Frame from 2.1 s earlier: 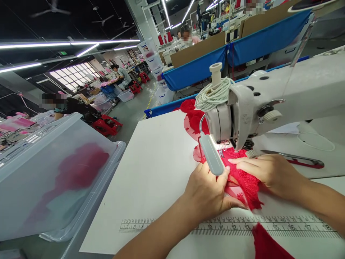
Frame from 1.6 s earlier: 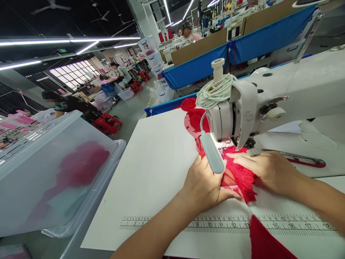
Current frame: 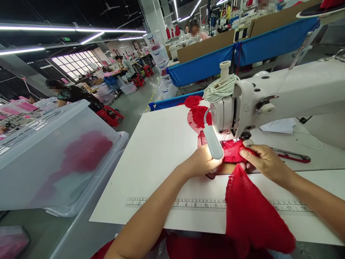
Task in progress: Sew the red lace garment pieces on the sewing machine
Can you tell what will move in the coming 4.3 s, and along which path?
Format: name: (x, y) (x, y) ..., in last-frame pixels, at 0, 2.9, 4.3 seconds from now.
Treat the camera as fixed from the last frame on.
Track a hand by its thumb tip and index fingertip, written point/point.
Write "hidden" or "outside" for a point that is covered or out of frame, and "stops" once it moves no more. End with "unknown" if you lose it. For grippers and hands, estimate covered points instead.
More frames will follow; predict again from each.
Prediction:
red lace garment piece: (229, 153) (230, 162) (231, 161)
left hand: (225, 163)/(215, 163) (248, 200)/(225, 168) (247, 198)/(224, 162)
right hand: (232, 153)/(247, 166) (253, 165)/(243, 170) (256, 168)/(243, 169)

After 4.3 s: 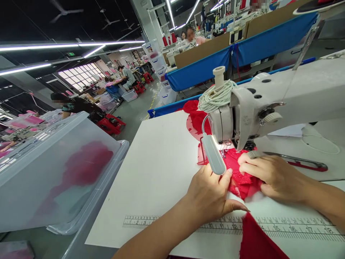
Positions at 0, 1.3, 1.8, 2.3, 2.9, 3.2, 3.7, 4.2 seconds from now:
red lace garment piece: (236, 171) (233, 160) (234, 159) (234, 161) (232, 158) (233, 162) (235, 166) (235, 166)
left hand: (258, 219)/(228, 173) (216, 163)/(225, 167) (221, 163)/(214, 171) unknown
right hand: (265, 178)/(250, 179) (239, 160)/(251, 173) (254, 156)/(248, 162) (251, 164)/(249, 164) (240, 170)/(237, 175) (245, 170)/(240, 169) (262, 167)/(250, 174) (263, 168)/(254, 179)

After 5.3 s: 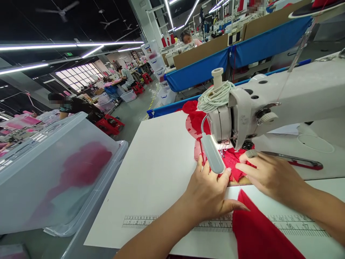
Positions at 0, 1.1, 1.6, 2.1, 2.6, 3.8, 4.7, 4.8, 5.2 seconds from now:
red lace garment piece: (229, 163) (227, 158) (228, 158) (229, 160) (230, 159) (224, 156) (223, 154) stops
left hand: (252, 217)/(228, 169) (229, 167)/(227, 172) (225, 165)/(228, 173) (220, 174)/(222, 182) (256, 210)/(232, 178) (256, 208)/(229, 165) (259, 207)/(231, 167) stops
right hand: (248, 166)/(247, 175) (235, 168)/(234, 171) (239, 168)/(233, 166) (246, 168)/(237, 172) (248, 168)/(239, 171) (249, 162)/(239, 166) (243, 168)/(233, 172) stops

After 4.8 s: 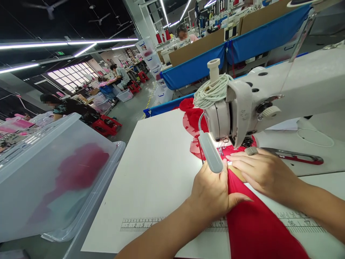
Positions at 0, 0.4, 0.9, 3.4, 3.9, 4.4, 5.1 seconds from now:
red lace garment piece: (222, 152) (221, 152) (220, 152) (190, 127) stops
red lace garment piece: (257, 224) (257, 224) (257, 224) (245, 210) (268, 235) outside (257, 225)
left hand: (260, 206)/(229, 164) (261, 208)/(228, 164) (257, 203)/(227, 165) (252, 257)/(260, 235) (270, 227)/(266, 224) (223, 199)/(246, 217) outside/(224, 196)

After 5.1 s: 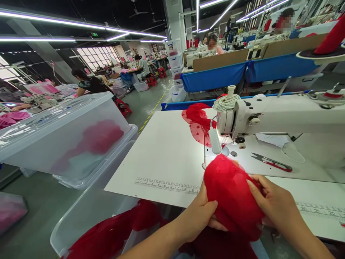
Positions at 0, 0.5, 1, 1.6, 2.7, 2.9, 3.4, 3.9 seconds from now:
red lace garment piece: (233, 196) (237, 195) (236, 195) (233, 196) (233, 183) stops
left hand: (229, 205)/(215, 176) (221, 179)/(229, 185) (230, 172)/(224, 174) (223, 166)/(212, 172) (221, 167)/(222, 157) (221, 167)/(222, 157) (222, 167)/(222, 156) (228, 173)/(222, 154)
right hand: (249, 180)/(244, 181) (248, 181)/(245, 181) (240, 176)/(242, 172) unknown

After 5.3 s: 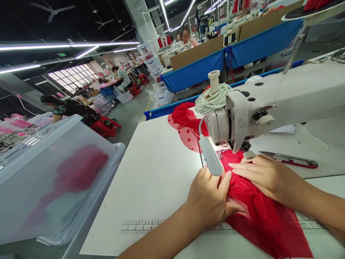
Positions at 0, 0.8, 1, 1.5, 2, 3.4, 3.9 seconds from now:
red lace garment piece: (254, 201) (255, 198) (256, 200) (255, 202) (252, 198) (229, 175) hidden
left hand: (253, 218)/(229, 172) (244, 200)/(225, 165) (243, 200)/(226, 178) (249, 213)/(227, 173) (248, 209)/(228, 169) (199, 137)/(196, 129) (190, 145)/(193, 136)
right hand: (253, 173)/(231, 175) (246, 163)/(227, 164) (249, 170)/(231, 171) (252, 174)/(232, 176) (252, 170)/(234, 173) (247, 171)/(232, 165) unknown

